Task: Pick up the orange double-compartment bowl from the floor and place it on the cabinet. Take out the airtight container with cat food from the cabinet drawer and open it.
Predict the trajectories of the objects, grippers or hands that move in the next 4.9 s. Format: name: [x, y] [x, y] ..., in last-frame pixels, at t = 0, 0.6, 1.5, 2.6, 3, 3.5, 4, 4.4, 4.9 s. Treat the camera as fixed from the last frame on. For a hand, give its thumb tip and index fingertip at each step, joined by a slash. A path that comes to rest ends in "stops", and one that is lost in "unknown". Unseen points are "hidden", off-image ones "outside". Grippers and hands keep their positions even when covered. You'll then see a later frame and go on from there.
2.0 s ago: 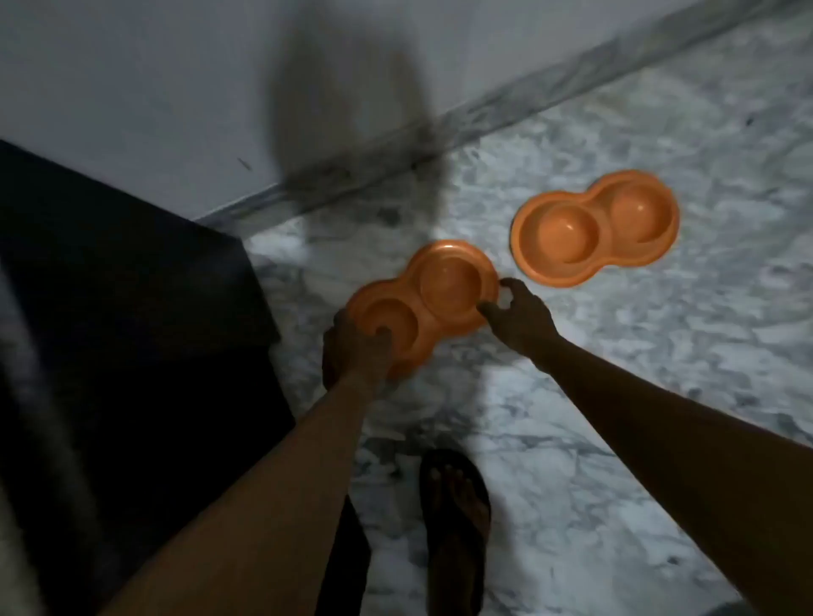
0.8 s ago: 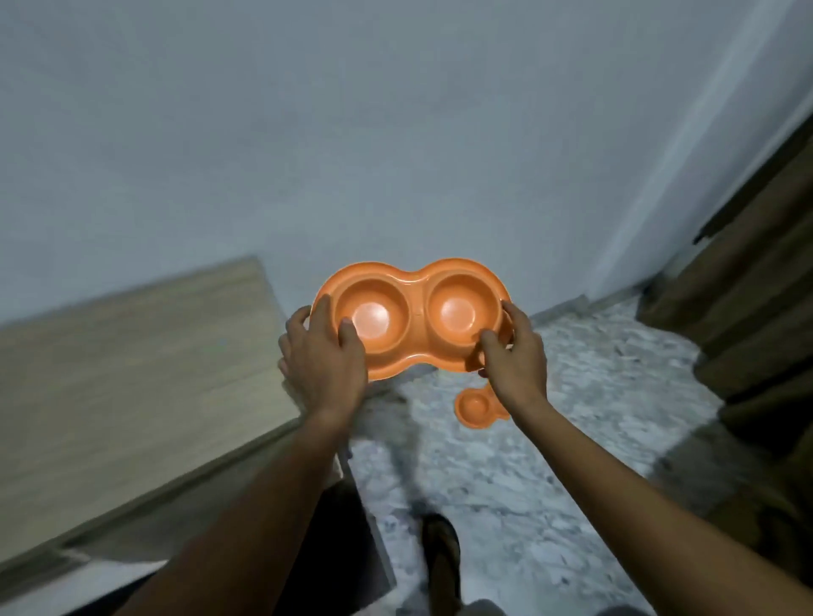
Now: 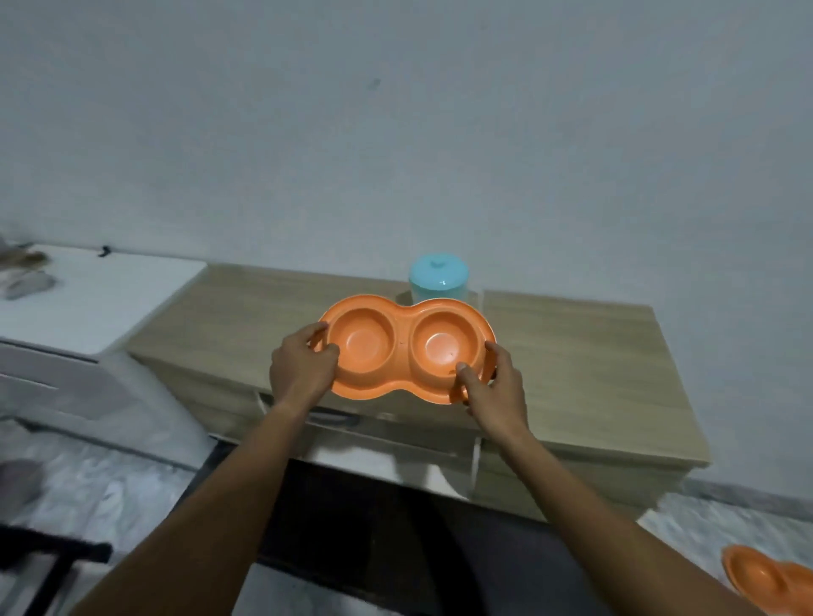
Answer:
orange double pet bowl: [404, 348] [329, 340] [336, 343] stops
clear plastic cat food container: hidden hidden hidden [281, 432] [204, 405] [211, 301] [247, 295] stops
clear container lid with blue seal: hidden hidden hidden [310, 430] [253, 399] [251, 307] [281, 306] stops
left hand: [335, 347]/[329, 321] [278, 333]/[278, 321] [252, 391]/[249, 383] [275, 431]/[274, 427] [204, 384]/[203, 391] [210, 298]/[216, 301] [246, 296]/[250, 300] [249, 293]/[251, 297] [270, 276]/[265, 291]
right hand: [457, 361]/[481, 340] [364, 345]/[389, 335] [323, 435]/[325, 435] [314, 447]/[322, 445] [245, 410]/[260, 427] [251, 302]/[260, 312] [284, 301]/[285, 305] [280, 295]/[284, 294] [245, 301]/[243, 310]

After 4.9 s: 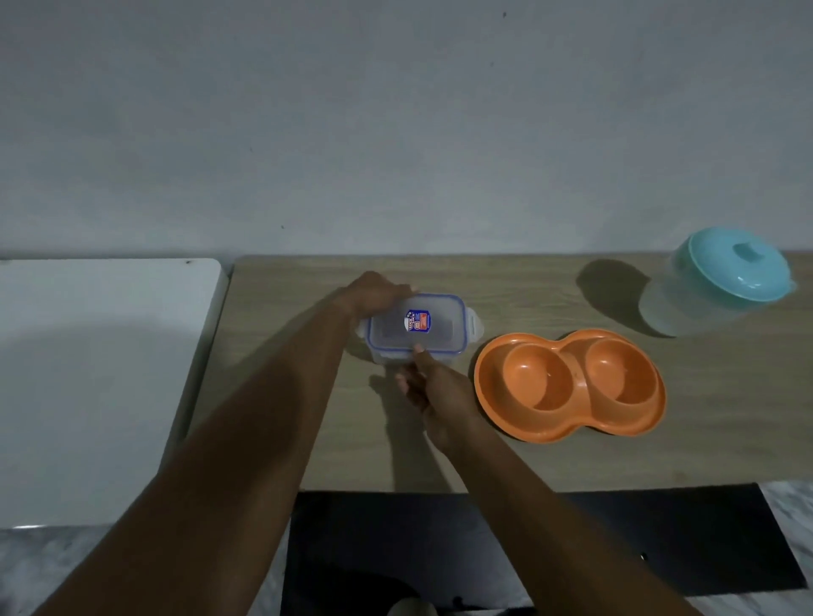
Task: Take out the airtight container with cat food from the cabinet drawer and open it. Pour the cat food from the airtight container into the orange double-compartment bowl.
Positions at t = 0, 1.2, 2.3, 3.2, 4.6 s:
clear plastic cat food container: [417, 335] [417, 335] [552, 310] [647, 325] [627, 336]
clear container lid with blue seal: [417, 324] [419, 382] [392, 417] stops
left hand: [421, 287]/[402, 309] [390, 415]/[392, 402] [518, 369]/[494, 360] [520, 367]/[506, 372] [519, 369]/[505, 372]
right hand: [411, 348]/[404, 360] [452, 370]/[438, 384] [590, 321]/[595, 276] [671, 336]/[681, 271] [641, 350]/[649, 279]

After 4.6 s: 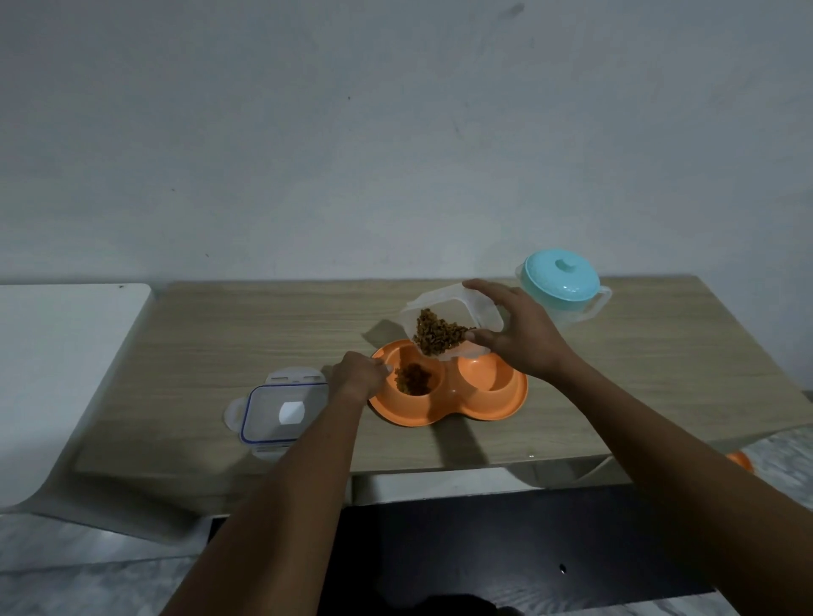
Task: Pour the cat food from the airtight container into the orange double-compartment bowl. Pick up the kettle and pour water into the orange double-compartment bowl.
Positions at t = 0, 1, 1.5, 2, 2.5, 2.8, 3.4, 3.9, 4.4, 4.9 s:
clear plastic cat food container: [451, 323] [404, 306] stops
plastic pitcher with turquoise lid: [556, 290] [556, 290] [556, 290] [553, 294] [563, 297] [601, 300] [624, 345] [623, 346] [629, 347] [633, 346]
left hand: [392, 364]/[386, 370] [389, 362]/[382, 359] [408, 367]/[400, 365] [462, 365]/[444, 367] [504, 410]/[461, 341] stops
right hand: [466, 334]/[468, 280] [430, 306]/[431, 301] [516, 291]/[516, 274] [594, 263]/[597, 282] [592, 273]/[589, 295] [641, 271]/[627, 297] [635, 317]/[686, 334] [627, 318]/[667, 339] [629, 322]/[675, 340] [632, 317]/[680, 338]

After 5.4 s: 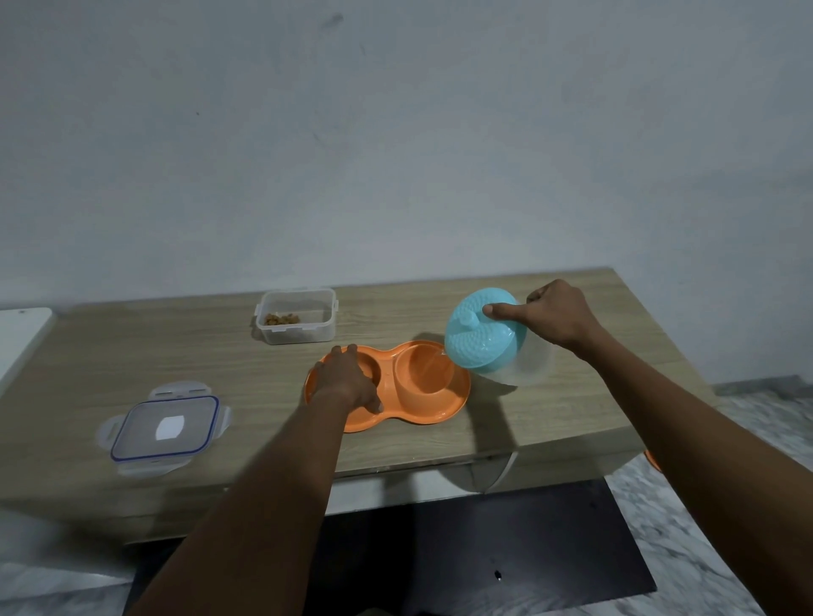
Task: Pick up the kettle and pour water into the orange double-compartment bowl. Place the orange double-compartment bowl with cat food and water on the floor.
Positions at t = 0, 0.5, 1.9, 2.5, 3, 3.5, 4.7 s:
orange double pet bowl: [387, 385] [387, 385] [387, 385] [387, 385] [391, 385] [395, 385] outside
plastic pitcher with turquoise lid: [493, 335] [492, 332] [428, 285] stops
left hand: [381, 411]/[349, 345] [380, 411]/[349, 344] [384, 411]/[348, 343] [382, 410]/[349, 344] [335, 366]/[314, 360] [329, 378]/[316, 365] outside/[809, 324]
right hand: [487, 308]/[535, 325] [487, 305]/[532, 323] [446, 259]/[456, 284] [456, 262]/[464, 281] [462, 370]/[459, 391] [457, 378]/[467, 383] outside

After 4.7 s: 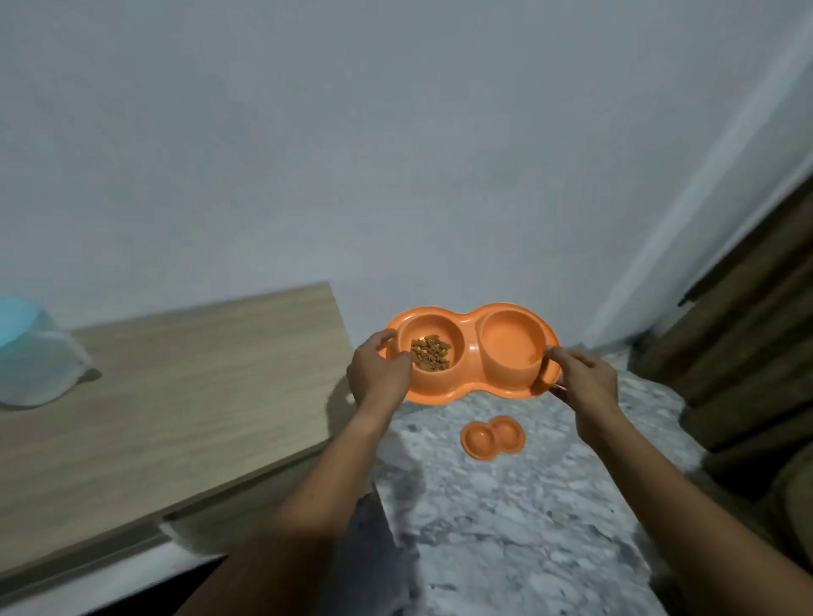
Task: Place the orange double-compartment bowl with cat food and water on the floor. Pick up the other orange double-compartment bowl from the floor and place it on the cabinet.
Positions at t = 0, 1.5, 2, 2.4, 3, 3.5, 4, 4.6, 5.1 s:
orange double pet bowl: [470, 352] [434, 463] [441, 469] stops
orange double pet bowl: [493, 437] [493, 437] [493, 437] [502, 439] [502, 388] [510, 327] [246, 394] outside outside
left hand: [408, 352]/[400, 331] [409, 478]/[403, 467] [475, 444]/[464, 437] [486, 448]/[471, 437] [481, 396]/[466, 384] [465, 339]/[450, 312] [216, 472]/[147, 387] outside outside
right hand: [547, 352]/[547, 356] [457, 459]/[458, 460] [493, 439]/[497, 439] [523, 441]/[534, 442] [531, 395]/[537, 391] [564, 333]/[564, 312] [318, 400]/[347, 327] outside outside

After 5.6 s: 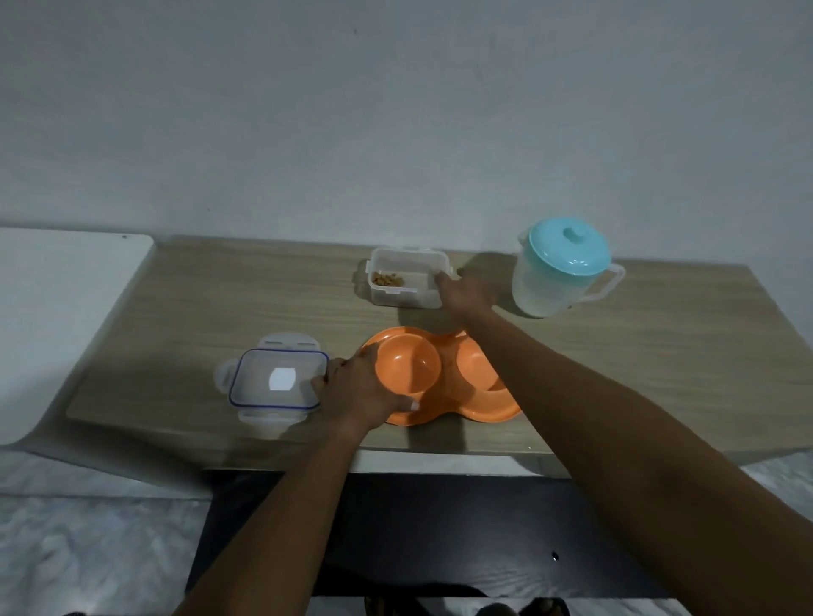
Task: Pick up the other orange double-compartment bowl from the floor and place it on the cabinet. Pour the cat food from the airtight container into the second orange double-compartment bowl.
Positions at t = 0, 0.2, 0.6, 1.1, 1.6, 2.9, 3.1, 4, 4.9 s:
clear plastic cat food container: [409, 277] [409, 277] [421, 285] [466, 282] [486, 280] [456, 297] [454, 299] [455, 298] [449, 305]
left hand: [422, 404]/[380, 343] [418, 400]/[383, 344] [421, 406]/[380, 350] [431, 406]/[387, 345] [437, 396]/[386, 337] [432, 392]/[390, 333] [432, 393]/[396, 331] stops
right hand: [434, 270]/[456, 279] [430, 276]/[441, 283] [449, 299]/[443, 291] [507, 288]/[509, 250] [516, 277]/[523, 236] [482, 308]/[482, 253] [480, 308]/[481, 252] [480, 308]/[480, 252] [475, 315]/[473, 260]

